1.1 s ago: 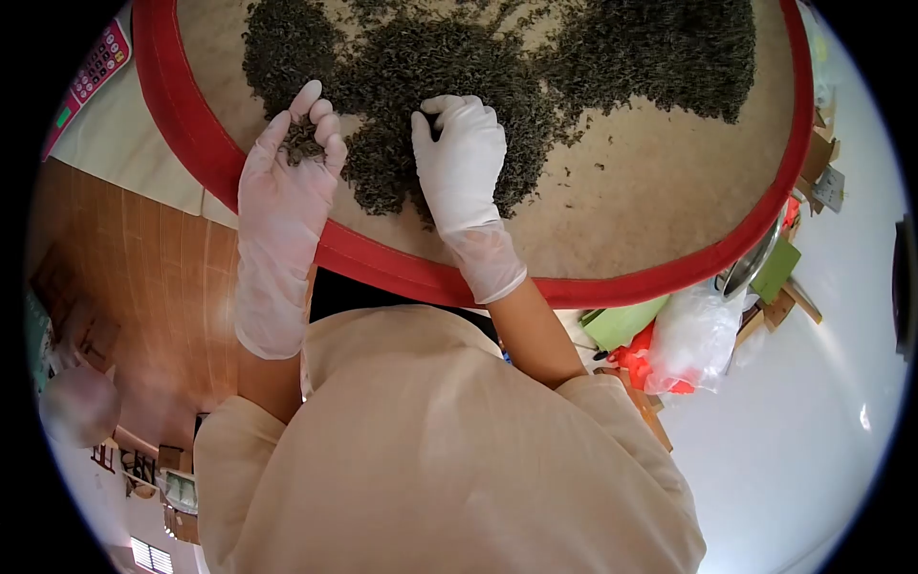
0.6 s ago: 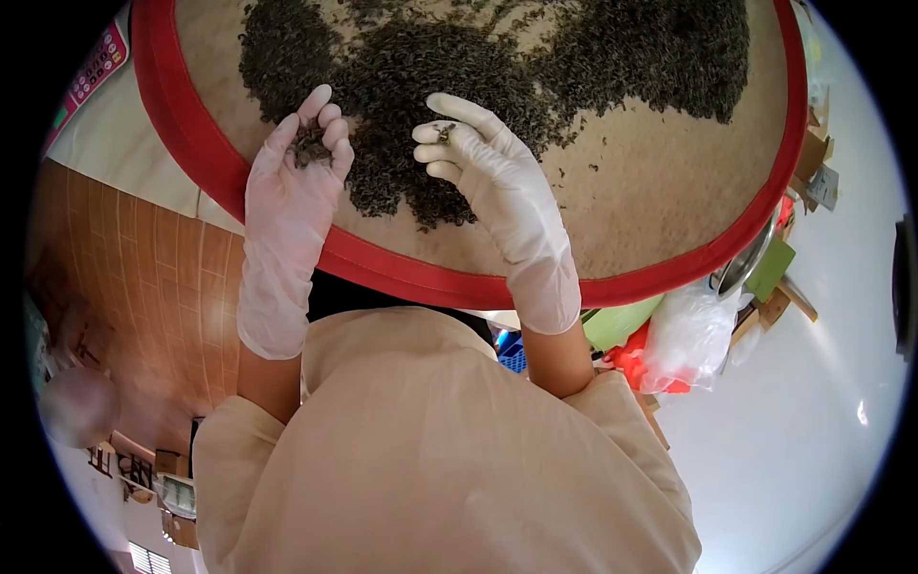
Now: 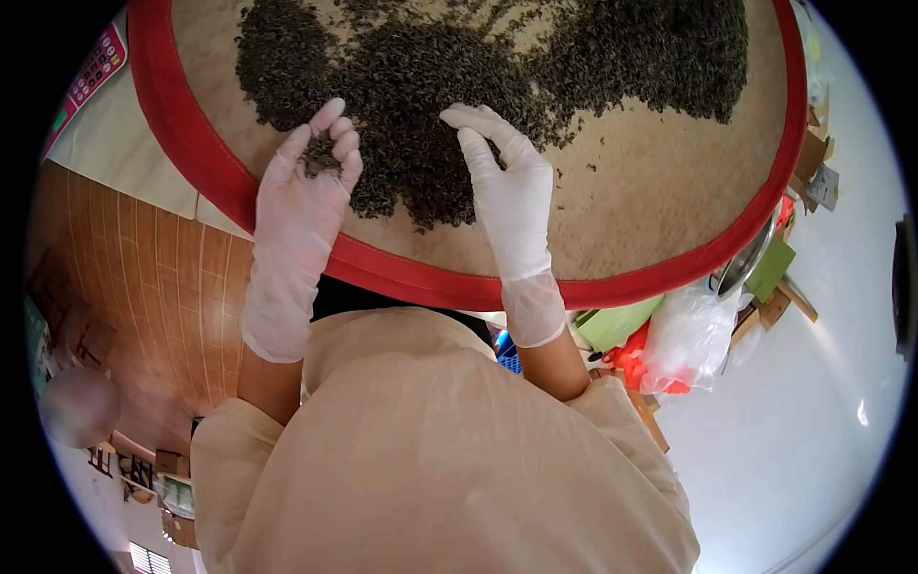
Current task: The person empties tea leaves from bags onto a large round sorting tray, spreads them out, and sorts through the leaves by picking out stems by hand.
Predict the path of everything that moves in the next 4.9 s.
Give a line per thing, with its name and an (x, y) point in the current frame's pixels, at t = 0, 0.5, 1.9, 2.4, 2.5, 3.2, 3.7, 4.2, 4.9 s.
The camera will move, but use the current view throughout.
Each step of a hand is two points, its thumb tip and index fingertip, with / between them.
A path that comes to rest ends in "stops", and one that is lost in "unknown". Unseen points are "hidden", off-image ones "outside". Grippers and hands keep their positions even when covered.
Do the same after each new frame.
small bunch of tea stems: (320, 155) (324, 161) (345, 159) (289, 150) (284, 150) (289, 150) (276, 151) stops
pile of dark tea leaves: (425, 103) (425, 103) (425, 103) (425, 103) (416, 98) (444, 108) (419, 140) (431, 137) (455, 139)
left hand: (301, 131)/(338, 108) (306, 138)/(342, 117) (323, 138)/(362, 114) (262, 140)/(294, 101) (259, 141)/(291, 101) (263, 138)/(297, 99) (248, 142)/(282, 99) (254, 141)/(286, 101) (256, 139)/(282, 93)
right hand: (462, 131)/(453, 116) (434, 121)/(443, 109) (414, 167)/(415, 157) (406, 144)/(412, 105) (421, 149)/(423, 119) (528, 127)/(464, 121) (384, 97)/(401, 19) (522, 145)/(509, 97) (530, 148)/(538, 141)

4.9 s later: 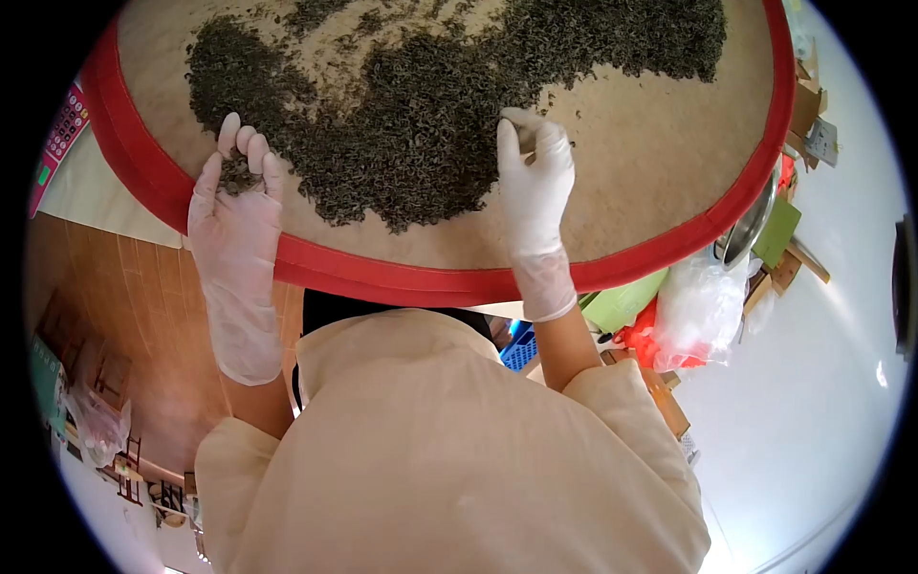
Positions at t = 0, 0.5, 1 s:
left hand: (213, 168)/(230, 120) (228, 160)/(253, 113) (218, 160)/(239, 113)
right hand: (492, 131)/(499, 122) (499, 123)/(494, 123) (436, 184)/(426, 158)

